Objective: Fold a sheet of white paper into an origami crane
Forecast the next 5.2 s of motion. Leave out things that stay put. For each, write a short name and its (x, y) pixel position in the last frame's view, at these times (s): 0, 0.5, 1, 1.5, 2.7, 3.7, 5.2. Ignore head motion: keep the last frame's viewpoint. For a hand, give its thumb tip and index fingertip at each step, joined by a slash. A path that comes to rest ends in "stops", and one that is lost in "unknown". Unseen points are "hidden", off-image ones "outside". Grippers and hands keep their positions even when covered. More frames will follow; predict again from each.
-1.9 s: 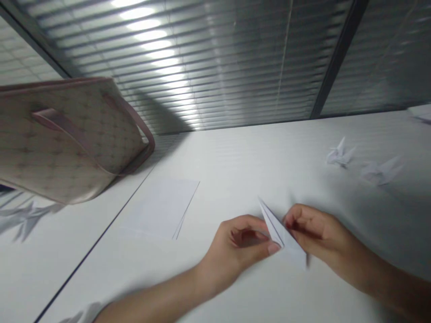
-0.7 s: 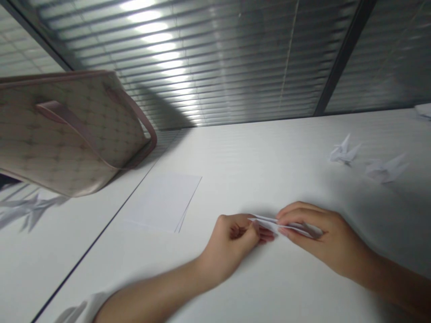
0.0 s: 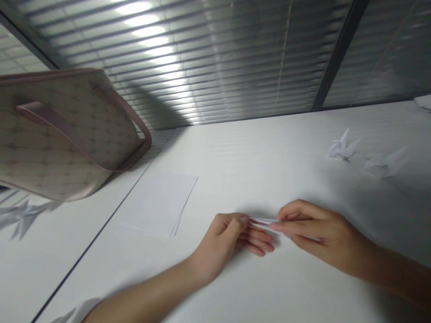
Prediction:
folded white origami paper: (271, 224) (275, 231) (279, 232) (286, 227) (277, 231) (276, 234) (273, 229)
left hand: (247, 219)/(267, 237) (268, 247)/(279, 238) (266, 248)/(277, 240) (272, 259)/(284, 247) (259, 271)/(261, 246) (257, 247)/(257, 251) (265, 270)/(259, 231)
right hand: (291, 232)/(271, 233) (288, 232)/(278, 238) (297, 243)/(280, 240) (313, 258)/(282, 245) (315, 255)/(281, 240) (313, 253)/(280, 241) (308, 264)/(280, 236)

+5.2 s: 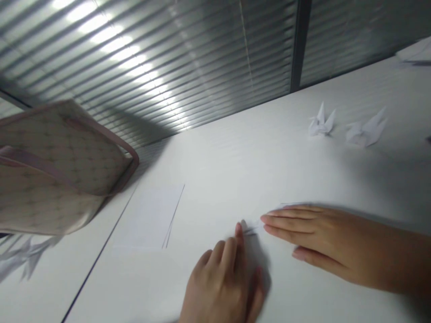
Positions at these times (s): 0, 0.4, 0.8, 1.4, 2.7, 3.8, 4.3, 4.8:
folded white origami paper: (259, 225) (262, 217) (266, 216) (267, 216) (275, 235) (276, 236) (279, 242) (278, 237)
left hand: (256, 269)/(247, 229) (279, 304)/(264, 235) (277, 300)/(258, 227) (255, 279)/(231, 225) (271, 289)/(275, 240) (265, 243)/(277, 237) (275, 248)/(276, 235) (267, 228)/(266, 228)
right hand: (297, 255)/(265, 232) (300, 256)/(269, 224) (314, 257)/(279, 224) (321, 260)/(281, 223) (296, 241)/(278, 238) (290, 233)/(278, 234) (276, 225)/(284, 236) (277, 219)/(279, 224)

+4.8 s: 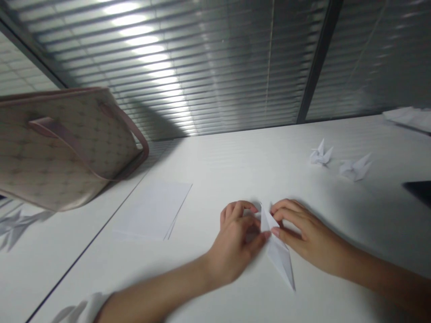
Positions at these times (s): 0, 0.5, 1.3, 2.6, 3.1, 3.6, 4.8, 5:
folded white origami paper: (275, 244) (275, 244) (277, 244) (275, 225) (284, 236) (284, 238) (279, 240) (276, 230)
left hand: (267, 234)/(265, 234) (267, 226)/(260, 227) (269, 275)/(278, 239) (258, 242)/(261, 219) (265, 252)/(264, 223) (264, 267)/(274, 238) (273, 263)/(280, 238) (276, 252)/(281, 240)
right hand: (276, 229)/(278, 232) (278, 225)/(278, 230) (280, 226)/(273, 220) (287, 230)/(266, 214) (288, 228)/(268, 223) (285, 229)/(273, 228) (293, 242)/(283, 248) (288, 234)/(283, 240)

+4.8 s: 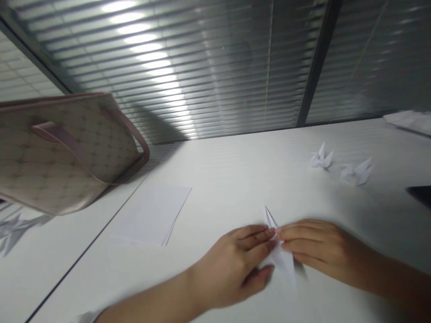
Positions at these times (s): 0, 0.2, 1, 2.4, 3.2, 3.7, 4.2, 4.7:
folded white origami paper: (280, 248) (277, 237) (272, 222) (272, 224) (271, 222) (268, 225) (267, 227) (272, 221)
left hand: (274, 272)/(281, 245) (277, 260)/(282, 248) (269, 233)/(270, 246) (269, 234)/(267, 224) (263, 280)/(283, 246) (260, 235)/(256, 220) (270, 239)/(257, 203) (274, 234)/(271, 227)
right hand: (294, 250)/(284, 256) (289, 241)/(284, 248) (280, 232)/(280, 236) (283, 230)/(279, 232) (282, 230)/(285, 230) (280, 229)/(281, 229) (276, 231)/(281, 234) (285, 229)/(283, 230)

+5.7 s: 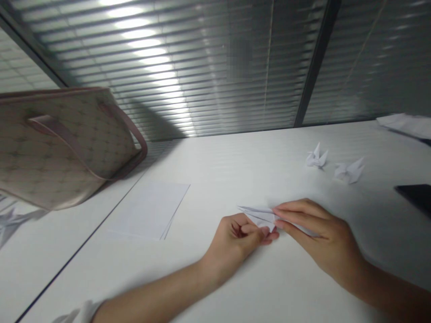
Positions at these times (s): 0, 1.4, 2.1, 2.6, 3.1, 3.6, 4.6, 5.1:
folded white origami paper: (263, 217) (264, 222) (266, 214) (281, 234) (275, 224) (278, 230) (271, 227) (272, 229)
right hand: (281, 222)/(273, 217) (281, 231)/(273, 234) (278, 222)/(277, 221) (279, 236)/(274, 232) (269, 233)/(276, 240) (272, 226)/(276, 233) (280, 213)/(291, 238) (282, 211)/(284, 228)

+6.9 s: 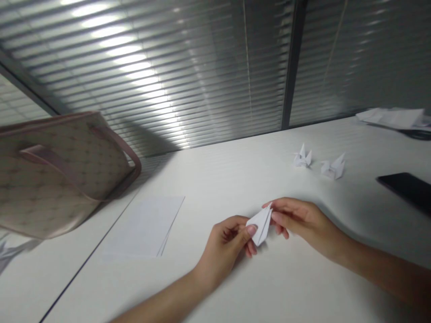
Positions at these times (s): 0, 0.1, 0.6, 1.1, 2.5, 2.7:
folded white origami paper: (261, 224) (261, 226) (261, 227) (259, 226) (257, 214) (256, 214)
left hand: (259, 226)/(259, 234) (258, 227)/(261, 233) (258, 227)/(265, 229) (251, 223)/(248, 213) (235, 213)/(237, 223) (234, 212)/(235, 223)
right hand: (272, 213)/(267, 217) (269, 220)/(268, 226) (275, 212)/(274, 231) (268, 224)/(267, 231) (275, 207)/(272, 213) (275, 206)/(273, 213)

